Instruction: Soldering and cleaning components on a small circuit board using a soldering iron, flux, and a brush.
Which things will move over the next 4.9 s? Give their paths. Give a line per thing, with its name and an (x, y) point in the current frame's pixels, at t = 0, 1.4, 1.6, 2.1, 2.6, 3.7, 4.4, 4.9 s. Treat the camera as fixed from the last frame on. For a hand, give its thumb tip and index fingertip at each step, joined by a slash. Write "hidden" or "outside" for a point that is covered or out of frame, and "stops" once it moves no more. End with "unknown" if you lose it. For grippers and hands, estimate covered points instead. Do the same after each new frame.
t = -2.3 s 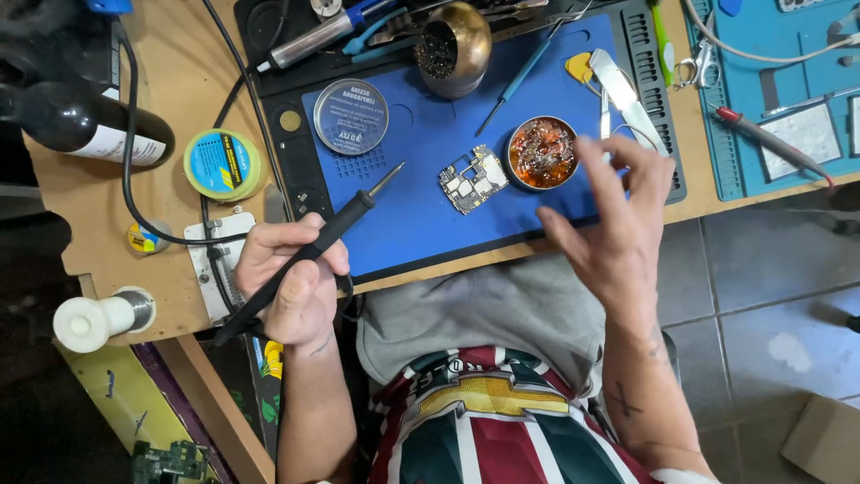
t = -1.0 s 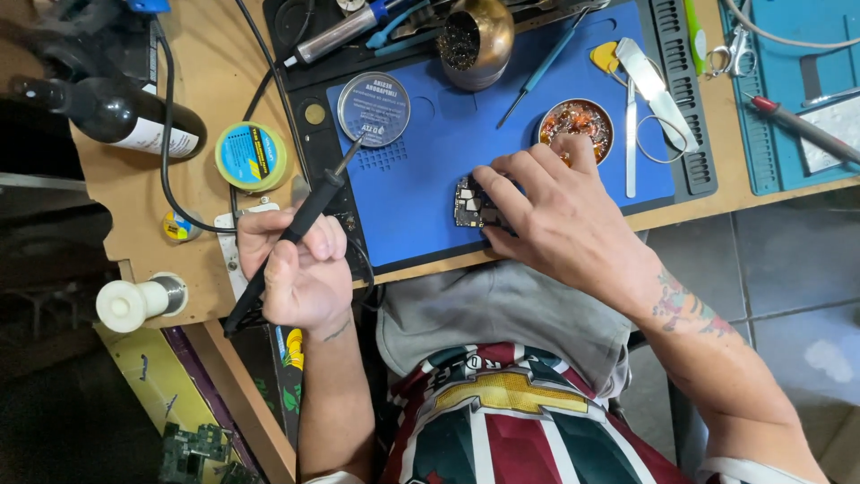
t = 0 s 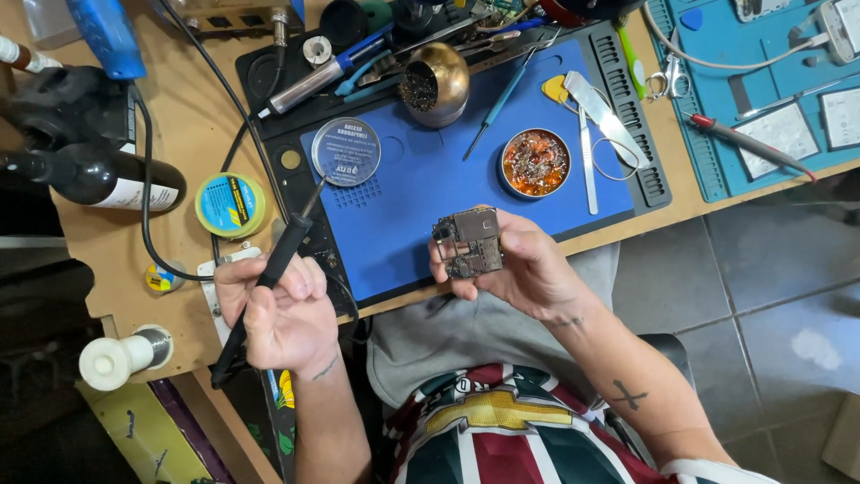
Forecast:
black soldering iron: (271, 274) (312, 272) (321, 277) (397, 257) (418, 247) (411, 215) (402, 196) (408, 200)
small phone circuit board: (469, 243) (435, 215) (454, 211) stops
left hand: (257, 297)/(255, 264) (322, 300)/(319, 271) (331, 292)/(318, 265) (423, 252)/(419, 231) (451, 234)/(445, 219) (441, 196)/(448, 206) (434, 182)/(441, 197) (433, 186)/(441, 201)
right hand: (506, 237)/(454, 231) (462, 217)/(432, 189) (492, 205)/(454, 184) (527, 196)/(575, 102) (525, 191)/(560, 107) (526, 197)/(561, 102) (514, 201)/(556, 108) (510, 208)/(565, 113)

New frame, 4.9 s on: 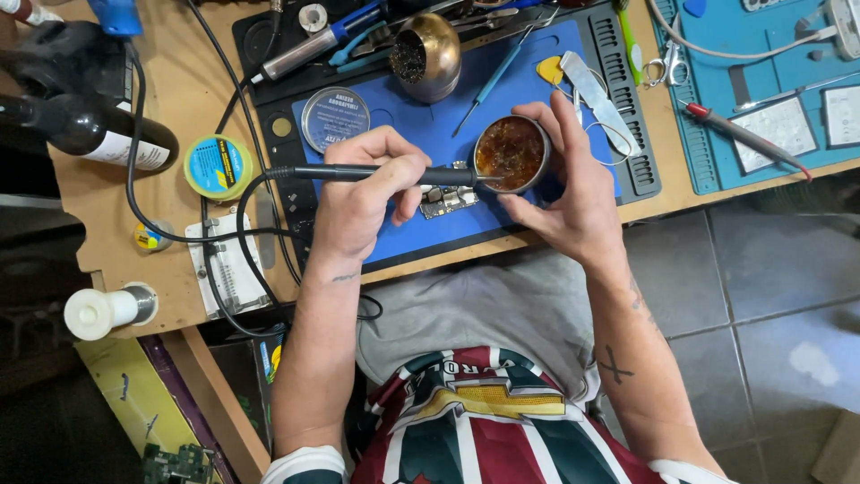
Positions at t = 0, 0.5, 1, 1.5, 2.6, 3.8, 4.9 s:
black soldering iron: (392, 175) (391, 180) (351, 217) (322, 253) (336, 284) (345, 249) (350, 201)
round tin of amber flux: (512, 153) (514, 154) (482, 179) (446, 188) (533, 140) (462, 176) (484, 168)
left hand: (419, 162)/(427, 178) (426, 171)/(431, 179) (383, 204)/(392, 207) (342, 238)/(352, 235) (361, 268)/(359, 260) (362, 230)/(372, 237) (379, 184)/(393, 195)
right hand: (498, 191)/(556, 96) (503, 191)/(558, 96) (475, 217)/(515, 122) (441, 225)/(460, 141) (516, 184)/(584, 95) (456, 211)/(483, 130) (474, 218)/(521, 106)

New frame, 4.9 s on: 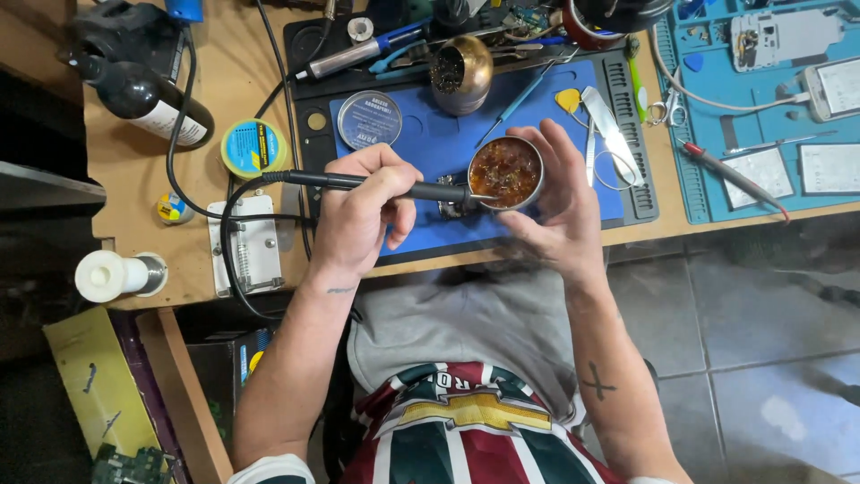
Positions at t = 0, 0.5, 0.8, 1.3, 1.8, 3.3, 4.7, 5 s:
black soldering iron: (383, 187) (387, 184) (390, 181) (390, 180) (348, 197) (330, 221) (337, 232) (337, 233)
round tin of amber flux: (505, 173) (510, 171) (509, 169) (510, 168) (462, 181) (527, 155) (569, 141) (569, 141)
left hand: (412, 174)/(422, 186) (419, 170)/(428, 184) (421, 169)/(427, 183) (419, 171)/(423, 187) (375, 184)/(380, 197) (362, 208)/(372, 208) (368, 220)/(372, 228) (364, 223)/(372, 226)
right hand: (492, 217)/(545, 121) (500, 215)/(549, 116) (501, 213)/(549, 116) (503, 212)/(549, 119) (452, 211)/(489, 141) (507, 185)/(573, 122) (547, 179)/(621, 121) (546, 178)/(620, 123)

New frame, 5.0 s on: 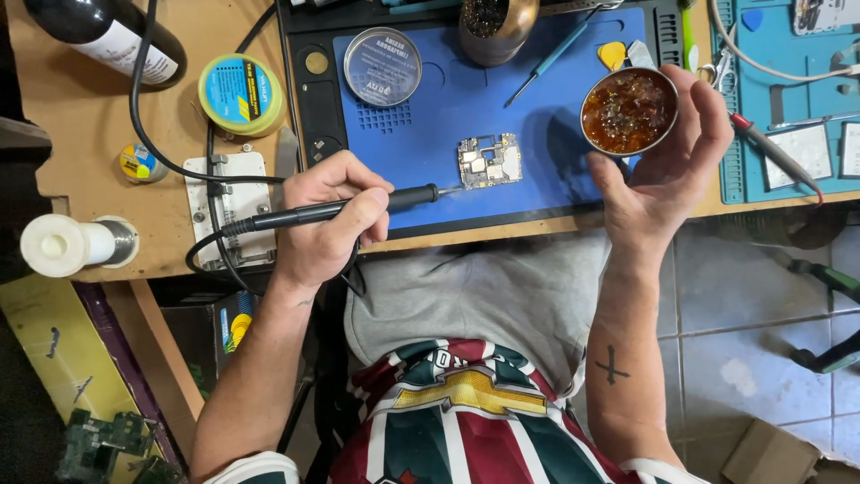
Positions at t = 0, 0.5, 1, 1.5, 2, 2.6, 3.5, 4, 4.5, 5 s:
black soldering iron: (347, 207) (351, 207) (340, 184) (283, 180) (330, 211) (426, 172) (456, 178) (454, 174) (429, 207) (401, 246)
round tin of amber flux: (629, 112) (626, 113) (623, 117) (613, 118) (578, 126) (577, 131) (582, 133) (580, 135) (559, 143) (558, 136)
left hand: (379, 196)/(387, 201) (388, 195)/(393, 200) (368, 166)/(374, 169) (306, 173)/(295, 148) (350, 204)/(337, 179) (446, 161)/(434, 150) (490, 166)/(484, 166) (489, 161)/(483, 162) (443, 198)/(440, 197) (421, 247)/(410, 234)
right hand: (594, 154)/(697, 94) (592, 154)/(696, 94) (590, 157)/(692, 97) (582, 159)/(678, 88) (548, 167)/(617, 80) (553, 179)/(607, 86) (559, 178)/(609, 89) (556, 176)/(609, 91) (542, 183)/(584, 102) (540, 164)/(589, 106)

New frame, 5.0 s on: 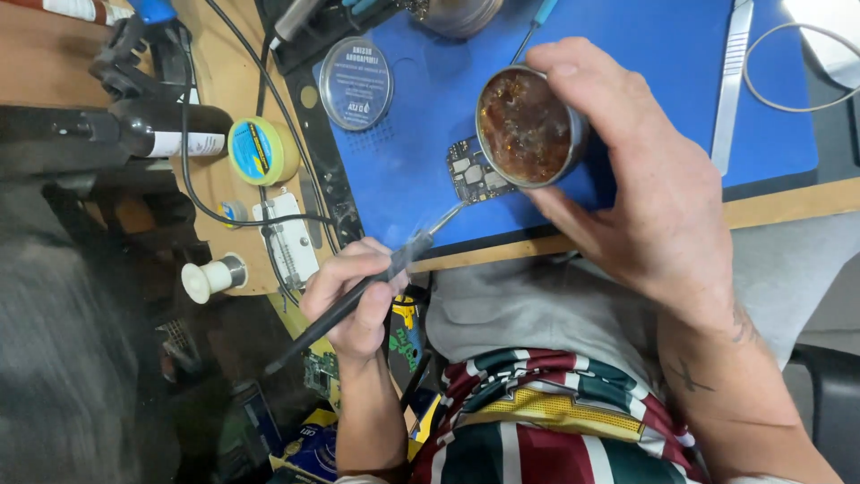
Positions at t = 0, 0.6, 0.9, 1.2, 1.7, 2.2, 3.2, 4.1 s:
black soldering iron: (368, 285) (368, 281) (369, 281) (368, 282) (357, 279) (374, 291) (380, 257) (367, 283)
round tin of amber flux: (528, 128) (533, 124) (535, 124) (535, 126) (517, 144) (509, 151) (500, 160) (505, 124)
left hand: (388, 285)/(388, 266) (383, 285)/(387, 265) (385, 281)/(387, 262) (385, 284)/(388, 264) (370, 281)/(375, 259) (411, 285)/(412, 255) (400, 251)/(413, 233) (384, 284)/(386, 260)
right hand: (525, 165)/(554, 77) (525, 161)/(568, 73) (525, 162)/(571, 76) (526, 161)/(572, 77) (519, 188)/(546, 95) (520, 187)/(531, 98) (515, 193)/(506, 118) (522, 169)/(526, 79)

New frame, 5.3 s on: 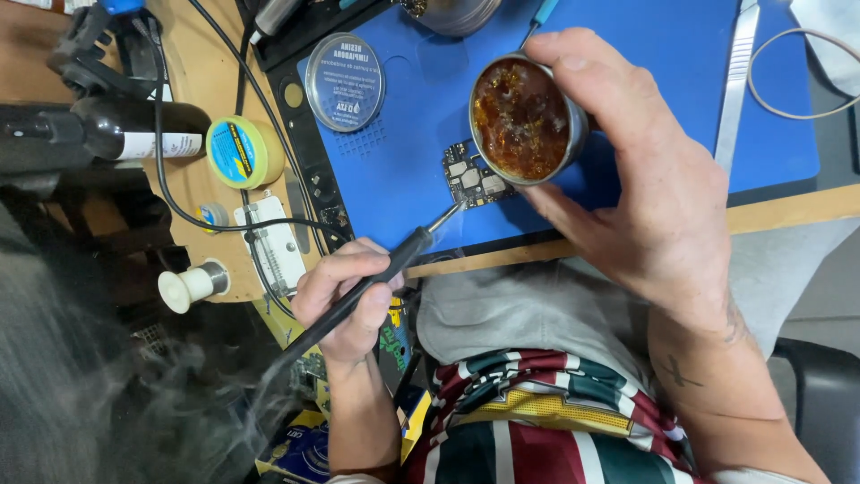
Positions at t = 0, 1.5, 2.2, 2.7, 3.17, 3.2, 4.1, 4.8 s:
black soldering iron: (363, 289) (319, 262) (397, 93) (374, 110) (408, 129) stops
round tin of amber flux: (524, 118) (536, 105) (555, 62) (549, 64) stops
left hand: (389, 290)/(387, 266) (329, 249)/(339, 232) (382, 50)/(436, 68) (380, 84)/(421, 145) (414, 142)/(405, 89) (413, 140)/(407, 89) (596, 396)/(598, 372) (552, 320)/(559, 305)
right hand: (519, 160)/(558, 70) (527, 163)/(570, 36) (539, 134)/outside (464, 121)/(418, 46) (518, 80)/(487, 19) (562, 67)/outside unknown

